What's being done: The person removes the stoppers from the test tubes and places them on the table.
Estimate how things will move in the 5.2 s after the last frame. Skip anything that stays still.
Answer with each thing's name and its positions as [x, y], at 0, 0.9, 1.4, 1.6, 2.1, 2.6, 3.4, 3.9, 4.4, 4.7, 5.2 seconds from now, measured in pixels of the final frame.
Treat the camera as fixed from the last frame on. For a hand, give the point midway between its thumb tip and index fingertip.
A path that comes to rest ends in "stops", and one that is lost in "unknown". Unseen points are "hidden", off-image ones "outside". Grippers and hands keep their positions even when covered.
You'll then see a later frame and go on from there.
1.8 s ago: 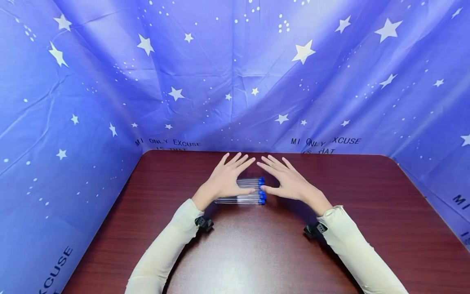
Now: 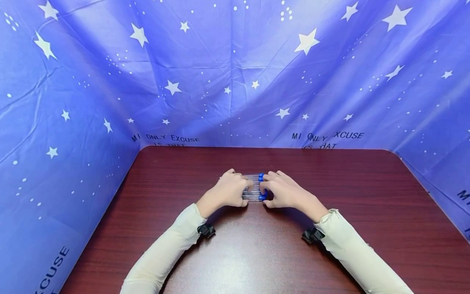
clear test tube: [240, 198] [240, 201] [240, 198] [240, 196] [239, 184] [240, 177] [239, 176] [238, 176] stops
blue stopper: [263, 198] [263, 201] [263, 198] [263, 196] [263, 186] [265, 180] [264, 180] [262, 181] [261, 177] stops
left hand: [253, 198] [252, 203] [251, 201] [253, 199] [259, 185] [259, 178] [259, 177] [256, 179] [251, 176] [252, 175] [255, 177]
right hand: [271, 201] [272, 204] [272, 201] [272, 200] [273, 190] [274, 185] [272, 184] [271, 187] [268, 180] stops

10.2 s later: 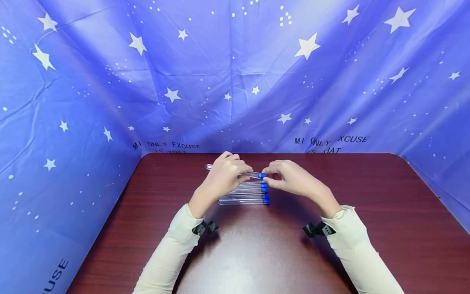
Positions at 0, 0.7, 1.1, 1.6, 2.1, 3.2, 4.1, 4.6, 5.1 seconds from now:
blue stopper: [262, 176] [263, 174] [263, 174] [262, 171] [260, 167] [262, 169] [263, 169] [264, 168] [266, 165]
left hand: [257, 176] [257, 174] [257, 173] [256, 171] [254, 168] [257, 169] [257, 168] stops
right hand: [270, 180] [271, 177] [270, 176] [270, 173] [270, 166] [271, 168] [271, 171] [272, 169] [275, 166]

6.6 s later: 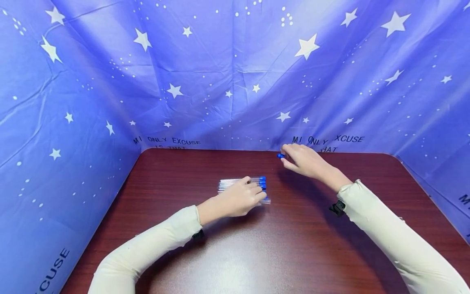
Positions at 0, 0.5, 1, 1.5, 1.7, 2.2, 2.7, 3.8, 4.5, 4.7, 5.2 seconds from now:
clear test tube: [243, 198] [246, 208] [247, 211] [246, 213] stops
blue stopper: [281, 156] [283, 163] [283, 169] [282, 171] stops
left hand: [269, 201] [270, 210] [271, 212] [270, 214] [270, 214] [269, 215] [269, 215] [269, 218] [270, 217] [270, 218] [267, 203]
right hand: [290, 158] [292, 164] [292, 170] [292, 172] [292, 173] [292, 175] [292, 176] [291, 176] [290, 176] [290, 176] [287, 166]

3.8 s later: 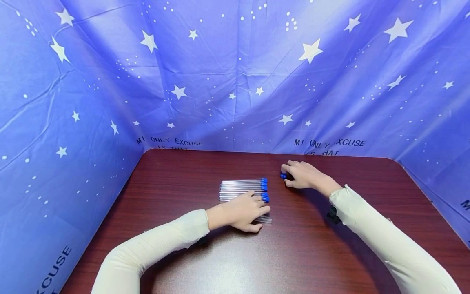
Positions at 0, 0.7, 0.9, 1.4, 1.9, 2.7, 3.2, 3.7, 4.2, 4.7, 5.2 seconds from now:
clear test tube: [243, 199] [243, 199] [243, 199] [243, 199] [243, 199] [243, 199] [243, 201] [243, 204] [243, 203] [242, 196] [239, 182]
blue stopper: [266, 200] [266, 200] [266, 200] [266, 200] [266, 200] [266, 200] [266, 201] [266, 204] [266, 203] [265, 197] [264, 183]
left hand: [271, 219] [271, 219] [272, 219] [269, 205] [258, 193] [256, 198] [257, 200] [257, 202] [257, 203] [258, 198] [265, 184]
right hand: [292, 179] [292, 178] [292, 178] [288, 169] [279, 180] [274, 201] [275, 203] [274, 205] [274, 205] [273, 200] [273, 186]

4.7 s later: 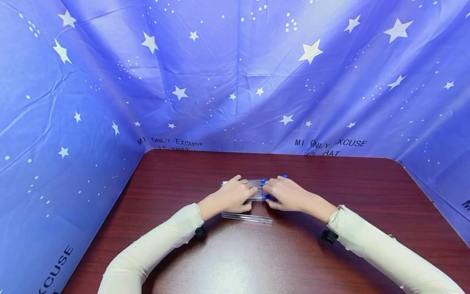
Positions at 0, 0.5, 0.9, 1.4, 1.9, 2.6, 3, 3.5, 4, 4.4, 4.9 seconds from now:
clear test tube: [242, 196] [240, 182] [238, 171] [240, 167] [239, 170] [237, 168] stops
blue stopper: [265, 197] [265, 184] [265, 171] [268, 169] [266, 170] [263, 170] stops
left hand: [259, 198] [265, 184] [268, 171] [269, 169] [268, 172] [264, 171] [264, 169] stops
right hand: [274, 200] [273, 187] [273, 173] [275, 174] [273, 175] [273, 173] [274, 173] [273, 172] [270, 168] stops

